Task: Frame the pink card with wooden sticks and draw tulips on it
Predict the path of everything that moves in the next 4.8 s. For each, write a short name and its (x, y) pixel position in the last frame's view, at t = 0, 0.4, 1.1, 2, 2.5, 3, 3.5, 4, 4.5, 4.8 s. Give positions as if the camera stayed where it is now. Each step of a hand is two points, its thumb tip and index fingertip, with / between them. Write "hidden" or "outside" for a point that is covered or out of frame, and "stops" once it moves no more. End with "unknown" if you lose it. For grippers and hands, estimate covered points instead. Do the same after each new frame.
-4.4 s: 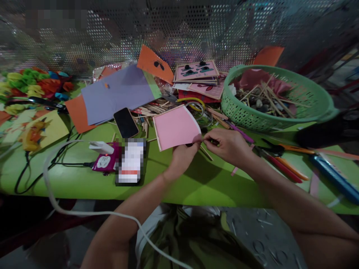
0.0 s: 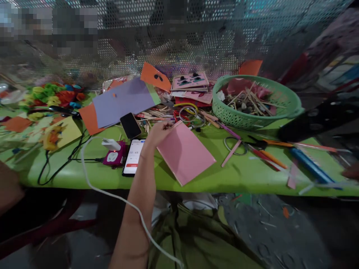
pink card with stick border: (186, 152) (187, 166) (188, 160) (193, 158) stops
thin wooden stick: (200, 149) (200, 149) (197, 125) (194, 138) (193, 137) (193, 138) (193, 137) (194, 138) stops
left hand: (173, 128)/(175, 130) (172, 142)/(172, 143) (171, 132)/(171, 137) (174, 135)/(173, 137) (174, 134)/(173, 137) (174, 135)/(173, 137) (174, 133)/(172, 136) (177, 130)/(174, 136) stops

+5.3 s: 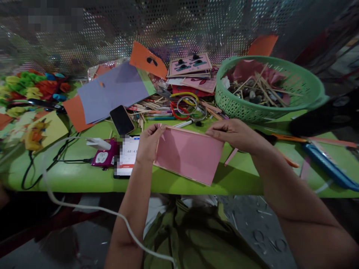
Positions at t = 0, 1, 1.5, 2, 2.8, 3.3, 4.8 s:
pink card with stick border: (189, 155) (189, 155) (187, 150) (190, 147) (199, 144) (207, 159) (192, 153)
thin wooden stick: (194, 133) (191, 133) (190, 127) (189, 125) (201, 120) (187, 141) (172, 142)
orange-handled cutters: (278, 140) (278, 140) (278, 140) (278, 140) (278, 140) (278, 140) (270, 140)
left hand: (170, 124)/(164, 130) (162, 126)/(164, 128) (164, 123)/(159, 128) (164, 126)/(160, 130) (194, 122)/(197, 128) (204, 130)/(196, 139) (189, 123)/(182, 123)
right hand: (203, 133)/(209, 142) (199, 135)/(211, 142) (214, 115)/(209, 129) (211, 122)/(218, 129) (219, 112)/(225, 123) (208, 126)/(210, 128) (275, 152)/(271, 130)

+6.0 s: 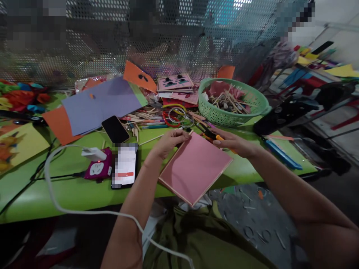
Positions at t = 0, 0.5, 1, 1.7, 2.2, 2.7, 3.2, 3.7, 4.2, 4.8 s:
pink card with stick border: (195, 168) (195, 169) (196, 171) (196, 173) (196, 171) (194, 173) (194, 172) (191, 166) (194, 167) (190, 175)
orange-handled cutters: (217, 137) (209, 139) (209, 140) (207, 140) (205, 140) (205, 141) (206, 138) (242, 138) hidden hidden
left hand: (196, 138)/(188, 142) (197, 139)/(191, 144) (198, 140)/(193, 144) (198, 141)/(195, 145) (197, 141)/(194, 145) (198, 141)/(192, 147) (196, 140)/(190, 146) (194, 136)/(187, 141) (196, 137)/(191, 140) (192, 144)/(190, 148)
right hand: (209, 143)/(201, 137) (204, 142)/(193, 139) (204, 141)/(196, 136) unknown

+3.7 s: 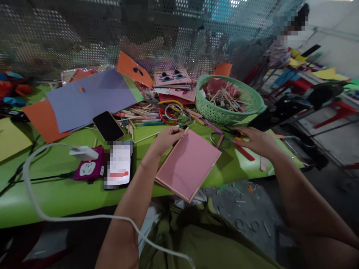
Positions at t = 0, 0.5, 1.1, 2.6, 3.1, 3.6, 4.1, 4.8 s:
pink card with stick border: (188, 164) (192, 165) (187, 174) (190, 158) (189, 156) (187, 154) stops
thin wooden stick: (171, 153) (174, 152) (173, 156) (168, 146) (166, 146) stops
orange-handled cutters: (238, 136) hidden hidden (246, 137) stops
left hand: (192, 134)/(185, 139) (194, 135)/(188, 138) (190, 142)/(187, 146) (180, 126)/(178, 129) (178, 124)/(176, 130) (175, 124)/(172, 129) (175, 124)/(173, 129) (174, 122)/(171, 127)
right hand: (230, 139)/(230, 131) (219, 129)/(214, 128) (194, 125)/(196, 124) (171, 117)/(175, 116) (177, 112)/(177, 104) (180, 114)/(177, 114) (182, 114)/(179, 116) (187, 105)/(179, 108)

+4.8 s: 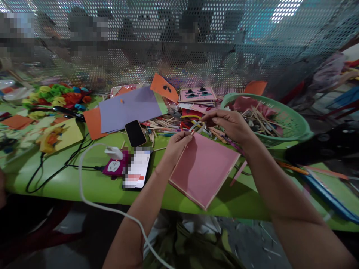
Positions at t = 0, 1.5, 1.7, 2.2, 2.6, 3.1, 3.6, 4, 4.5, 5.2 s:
pink card with stick border: (204, 170) (198, 167) (197, 168) (198, 168) (197, 163) (198, 167) (198, 168) (198, 168) (198, 169) (198, 164)
thin wooden stick: (181, 155) (181, 161) (180, 162) (181, 162) (178, 161) (181, 164) (181, 165) (181, 165) (181, 166) (179, 160)
thin roll of white tape: (197, 127) (203, 136) (202, 136) (203, 135) (207, 132) (206, 134) (204, 135) (204, 135) (204, 134) (239, 128)
left hand: (194, 137)/(191, 141) (194, 136)/(192, 137) (194, 136)/(192, 138) (194, 136)/(191, 139) (187, 136)/(188, 136) (190, 137)/(195, 135) (190, 139)/(194, 138) (190, 140)/(194, 139) (189, 141)/(192, 141) (186, 135)/(184, 132)
right hand: (210, 121)/(201, 123) (196, 134)/(193, 136) (196, 135)/(193, 136) (196, 134)/(194, 136) (200, 131)/(199, 134) (198, 133)/(196, 135) (198, 134)/(195, 136) (197, 134)/(195, 137) (197, 135)/(195, 137) (224, 121)/(224, 126)

